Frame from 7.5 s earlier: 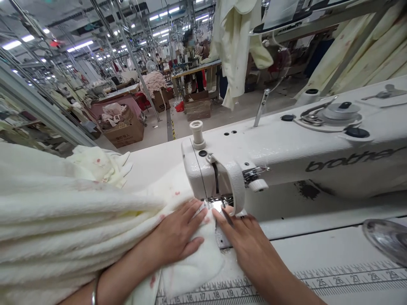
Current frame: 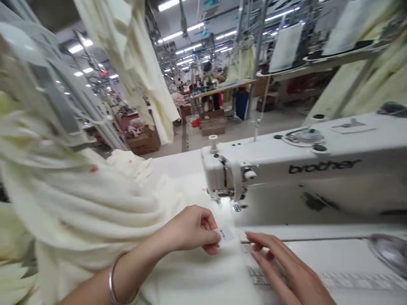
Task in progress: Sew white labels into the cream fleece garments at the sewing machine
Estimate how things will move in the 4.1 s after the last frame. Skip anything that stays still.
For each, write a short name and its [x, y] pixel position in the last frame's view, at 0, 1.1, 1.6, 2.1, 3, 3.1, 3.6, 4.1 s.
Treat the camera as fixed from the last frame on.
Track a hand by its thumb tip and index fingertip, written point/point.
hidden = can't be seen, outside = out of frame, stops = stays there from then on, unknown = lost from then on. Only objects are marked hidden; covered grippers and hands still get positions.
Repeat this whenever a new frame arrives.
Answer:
cream fleece garment: [108, 220] [146, 214] [148, 216] [149, 214] [145, 214] [145, 213] [148, 210] [144, 212]
small white label: [225, 236] [231, 226] [231, 227] [232, 229] [232, 227] [232, 227] [232, 227] [223, 210]
left hand: [225, 243]/[216, 239] [227, 221]/[224, 225] [225, 223]/[224, 227] [227, 224]/[225, 228] [220, 252]/[235, 234] [220, 252]/[235, 234] [219, 252]/[236, 234] [212, 234]/[224, 220]
right hand: [257, 257]/[247, 237] [246, 254]/[243, 260] [243, 247]/[236, 230] [245, 248]/[237, 231] [245, 247]/[237, 231] [245, 248]/[237, 231] [249, 238]/[238, 225] [243, 220]/[225, 211]

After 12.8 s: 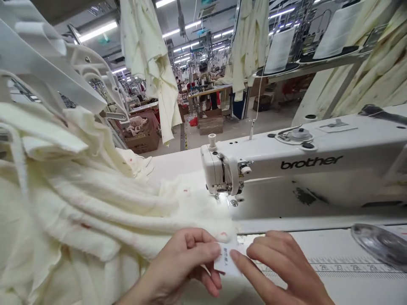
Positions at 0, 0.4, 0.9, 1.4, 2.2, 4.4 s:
cream fleece garment: [95, 216] [95, 216] [95, 216] [137, 211] [153, 200] [154, 193]
small white label: [228, 258] [226, 252] [230, 251] [227, 236] [225, 221] [220, 202]
left hand: [221, 241]/[215, 256] [226, 243]/[216, 250] [227, 240]/[220, 250] [204, 207]/[206, 211] [220, 215]/[218, 219] [212, 228]/[219, 211]
right hand: [255, 270]/[233, 262] [232, 244]/[234, 259] [237, 241]/[239, 259] [236, 259]/[231, 262] [232, 250]/[230, 225] [235, 209]/[221, 202]

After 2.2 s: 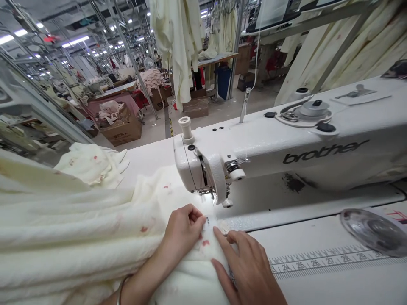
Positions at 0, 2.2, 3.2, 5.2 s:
cream fleece garment: [102, 229] [101, 220] [101, 226] hidden
small white label: [209, 224] [204, 202] [200, 200] hidden
left hand: [204, 217]/[202, 222] [196, 233]/[203, 212] [195, 225]/[202, 209] outside
right hand: [219, 258]/[215, 229] [221, 210]/[205, 200] [231, 222]/[206, 206] outside

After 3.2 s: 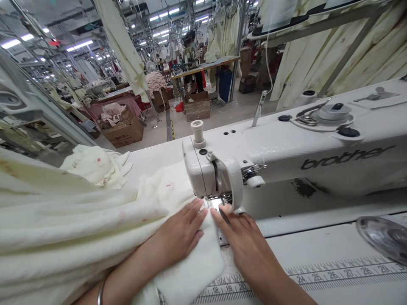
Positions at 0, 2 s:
left hand: [202, 232]/[209, 214] outside
right hand: [241, 229]/[213, 212] outside

